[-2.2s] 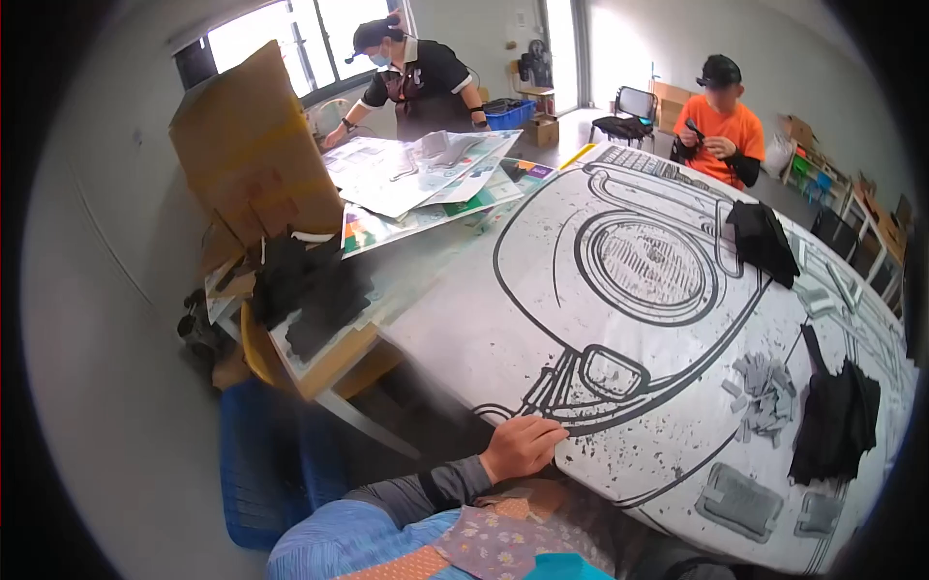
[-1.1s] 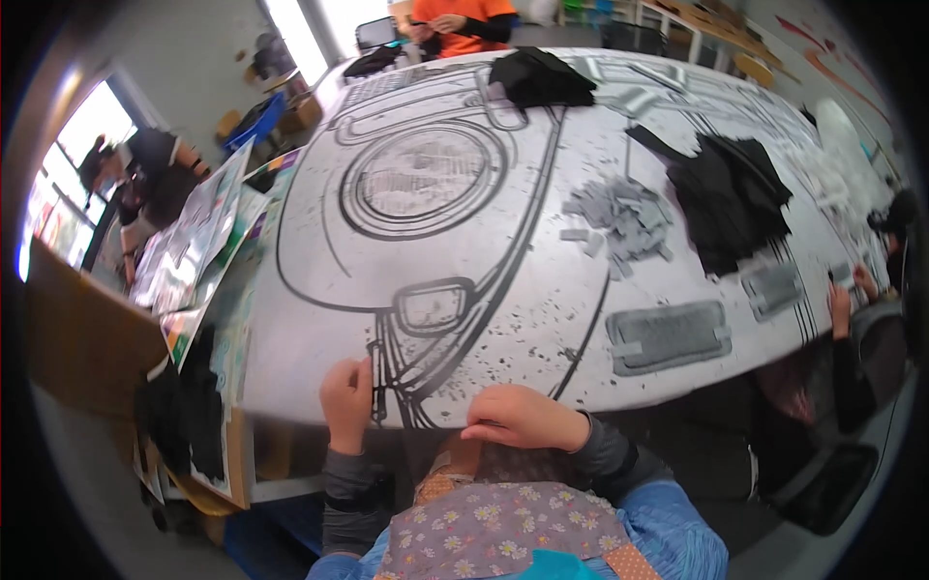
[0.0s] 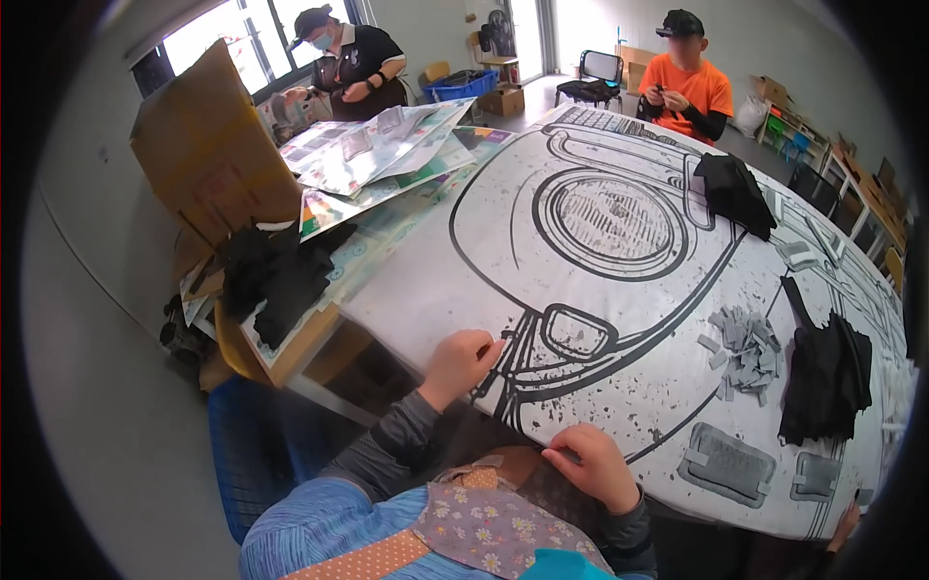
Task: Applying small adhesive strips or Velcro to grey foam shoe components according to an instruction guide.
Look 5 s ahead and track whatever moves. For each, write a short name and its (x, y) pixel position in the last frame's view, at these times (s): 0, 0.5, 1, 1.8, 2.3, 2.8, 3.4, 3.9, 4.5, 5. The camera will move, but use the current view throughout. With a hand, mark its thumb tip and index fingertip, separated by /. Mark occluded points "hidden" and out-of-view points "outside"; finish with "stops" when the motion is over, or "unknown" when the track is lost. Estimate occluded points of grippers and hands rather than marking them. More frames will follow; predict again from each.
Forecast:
teal fruit-picture board: (370, 148) (370, 148) (370, 148) (370, 148) (370, 148) (365, 144) (548, 180) (594, 301) (526, 327) (526, 327)
curled grey foam pad: hidden hidden hidden hidden hidden hidden (512, 165) (557, 297) (450, 277) (450, 277)
grey foam pad: hidden hidden hidden hidden hidden hidden hidden (608, 250) (556, 264) (556, 264)
grey foam pad: hidden hidden hidden hidden hidden hidden hidden (673, 278) (595, 342) (595, 342)
grey foam pad: hidden hidden hidden hidden hidden hidden (622, 154) (653, 332) (538, 364) (538, 364)
left hand: (500, 344)/(485, 354) (499, 345)/(485, 355) (499, 346)/(484, 356) (342, 189)/(347, 193) (348, 183)/(351, 179) (346, 185)/(345, 178) (436, 253)/(444, 236) (456, 304)/(465, 284) (358, 249)/(356, 245) (368, 339)/(364, 327)

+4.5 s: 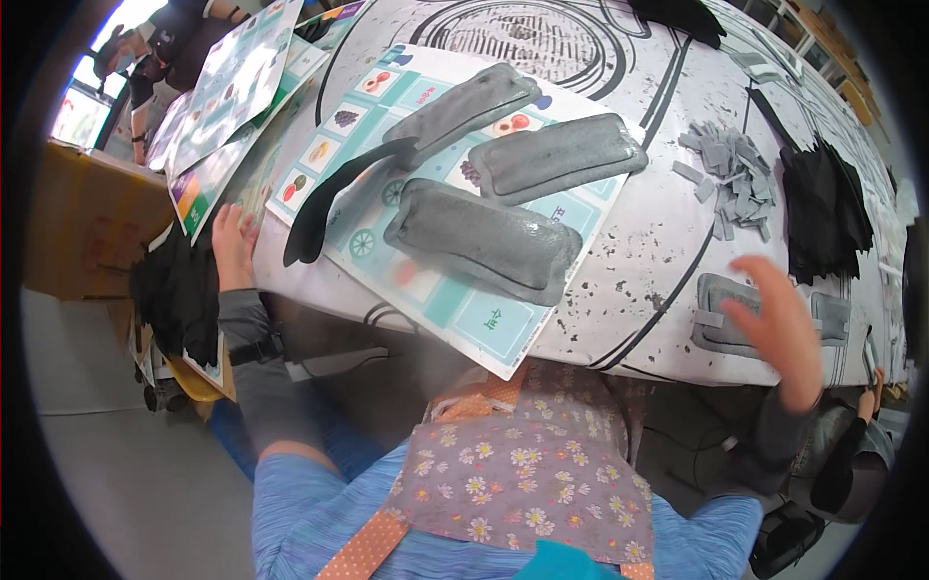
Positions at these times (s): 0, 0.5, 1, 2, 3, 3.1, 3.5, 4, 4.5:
small grey strip: hidden hidden hidden (617, 133) (544, 90) (536, 98) (534, 102) (528, 104) hidden
left hand: (238, 207)/(237, 203) (270, 319)/(257, 310) (450, 341)/(459, 327) (398, 323)/(400, 297) (369, 297)/(376, 297) (371, 299)/(377, 300) (380, 310)/(383, 305) (383, 310)/(385, 304) (385, 298)/(385, 291)
right hand: (733, 304)/(740, 267) (752, 220)/(759, 203) (775, 165)/(782, 170) (643, 133)/(642, 124) (552, 81)/(554, 82) (547, 89)/(550, 88) (542, 94)/(547, 95) (535, 102)/(545, 99) (469, 112)/(482, 103)

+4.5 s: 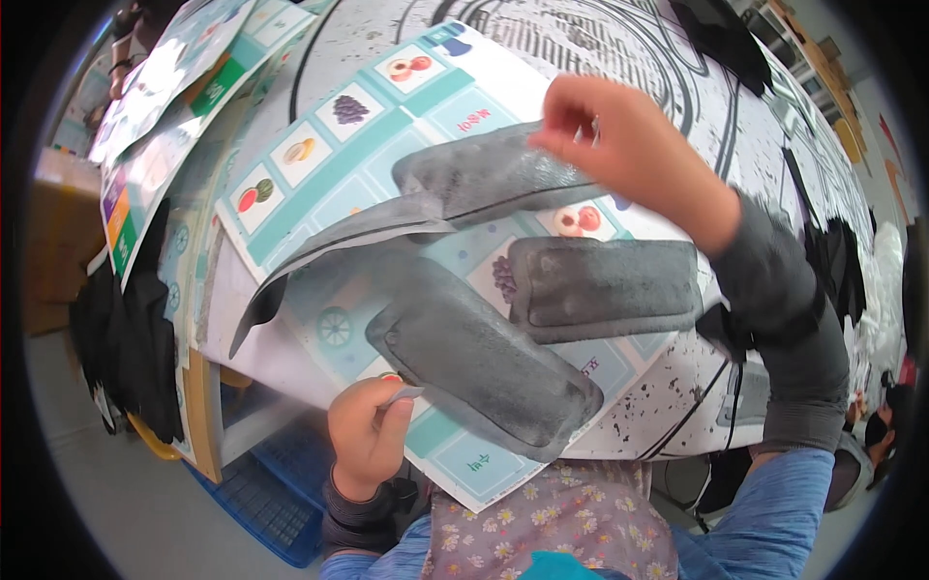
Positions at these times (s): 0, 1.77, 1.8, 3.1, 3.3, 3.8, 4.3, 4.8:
small grey strip: (406, 393) (410, 173) stops
left hand: (406, 400)/(406, 393) (354, 355)/(355, 348) (355, 355)/(355, 348) (353, 355)/(354, 350) (352, 352)/(354, 347) (361, 341)/(357, 336) (332, 326)/(329, 321) (263, 335)/(252, 331)
right hand: (544, 155)/(563, 145) (426, 160)/(432, 156) (426, 160)/(432, 156) (435, 173)/(440, 152) (423, 179)/(429, 151) (452, 147)/(475, 114) (783, 230)/(792, 237) (796, 209)/(801, 207)

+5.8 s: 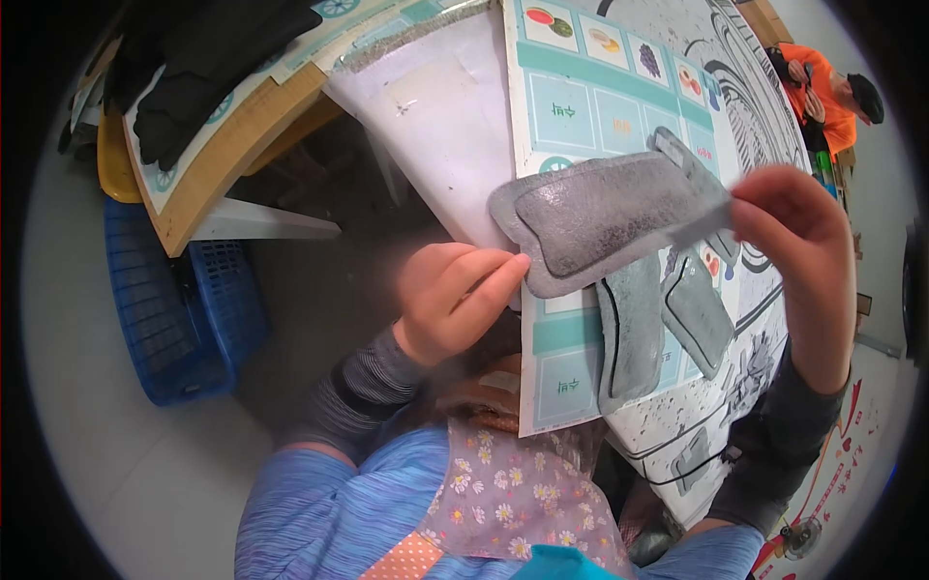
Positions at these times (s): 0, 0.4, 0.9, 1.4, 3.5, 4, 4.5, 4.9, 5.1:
curled grey foam pad: (602, 215) (573, 238) (558, 228) (554, 229) (542, 248) (608, 244) (675, 265) (706, 304) (704, 334)
small grey strip: (703, 225) (540, 209) (524, 249) (536, 254) (511, 269) (538, 254) (534, 253) (530, 253) hidden
left hand: (500, 267)/(522, 262) (500, 272)/(524, 265) (502, 271)/(524, 265) (505, 274)/(517, 269) (508, 280)/(512, 270) (500, 264)/(527, 254) (509, 263)/(516, 231) (502, 262)/(517, 239) (361, 203)/(358, 178)
right hand: (737, 214)/(736, 196) (561, 193)/(574, 184) (557, 227)/(597, 212) (572, 231)/(587, 201) (554, 266)/(543, 256) (761, 206)/(757, 194) (700, 185)/(663, 166) (669, 174)/(658, 162) (658, 179)/(655, 163)

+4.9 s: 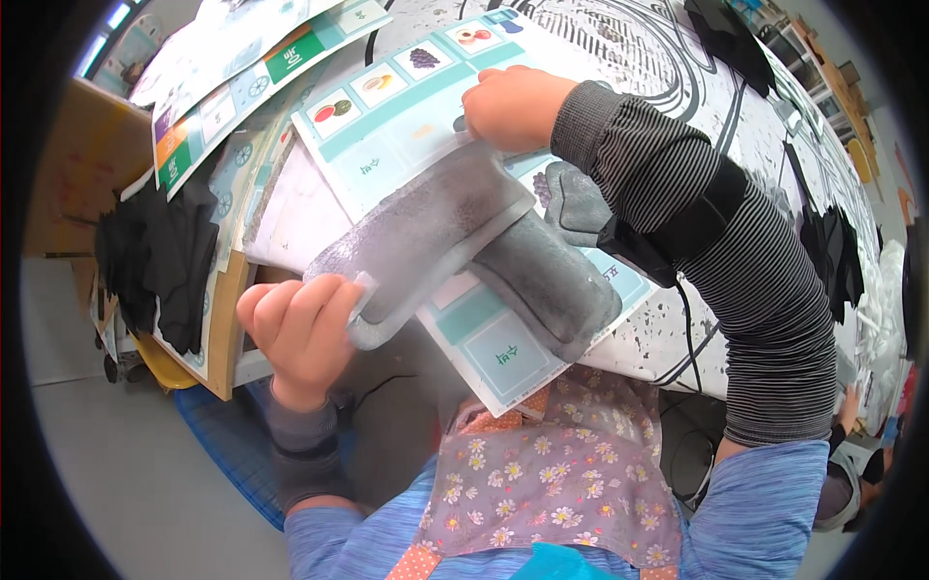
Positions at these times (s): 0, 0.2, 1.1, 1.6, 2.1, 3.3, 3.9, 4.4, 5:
curled grey foam pad: (424, 239) (300, 280) (454, 352) (522, 336) (668, 345) (627, 338) stops
small grey strip: (363, 286) hidden hidden hidden (648, 388) (619, 360) stops
small grey strip: hidden hidden hidden hidden hidden (755, 335) (752, 330) (717, 349) (711, 348)
left hand: (346, 303)/(347, 284) (226, 326)/(215, 320) (313, 458)/(249, 420) (426, 435)/(416, 434) (616, 407)/(644, 392) (579, 386)/(628, 362) (601, 385)/(623, 364) (587, 387)/(626, 366) (588, 389)/(625, 368)
right hand: (491, 127)/(484, 125) (485, 139)/(484, 127) (721, 319)/(631, 342) (717, 355)/(678, 352) (771, 325)/(748, 322) (759, 340)/(760, 331) (758, 339)/(761, 325) (730, 345)/(743, 336) (720, 345)/(741, 340)

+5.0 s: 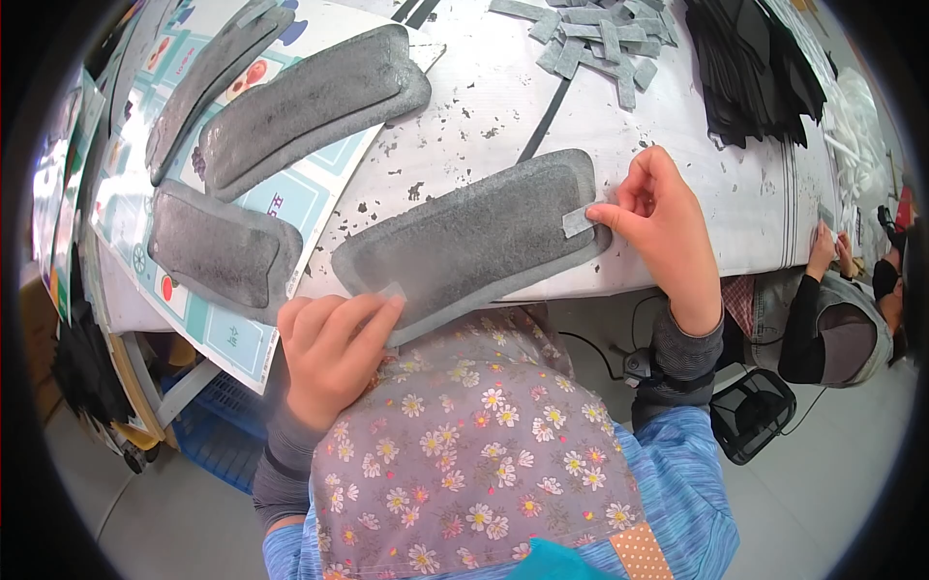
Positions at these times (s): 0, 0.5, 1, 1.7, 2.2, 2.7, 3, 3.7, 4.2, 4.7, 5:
curled grey foam pad: (472, 242) (467, 241) (471, 233) (461, 285) (574, 227) (789, 198) (778, 194) stops
small grey strip: (392, 293) (392, 295) (383, 321) (369, 364) (471, 254) hidden hidden hidden hidden hidden hidden
small grey strip: (581, 220) (576, 216) (583, 219) (593, 255) (687, 247) hidden hidden hidden hidden hidden hidden
small grey strip: hidden hidden hidden hidden hidden hidden hidden hidden outside (247, 266) (280, 253)
left hand: (372, 339)/(393, 304) (371, 339)/(392, 303) (371, 335)/(384, 302) (358, 389)/(371, 384) (370, 367)/(361, 390) (341, 376)/(346, 372) (306, 347)/(295, 334) (254, 347)/(234, 339) (211, 343)/(195, 336) (261, 291)/(267, 201) (258, 285)/(272, 241)
right hand: (597, 211)/(633, 195) (577, 260)/(581, 229) (600, 242)/(597, 226) (619, 251)/(594, 249) (710, 248)/(699, 208) (818, 220)/(816, 212) (810, 123)/(824, 108) (610, 42)/(615, 33) (598, 1)/outside (275, 265)/(242, 245) (307, 256)/(291, 231)

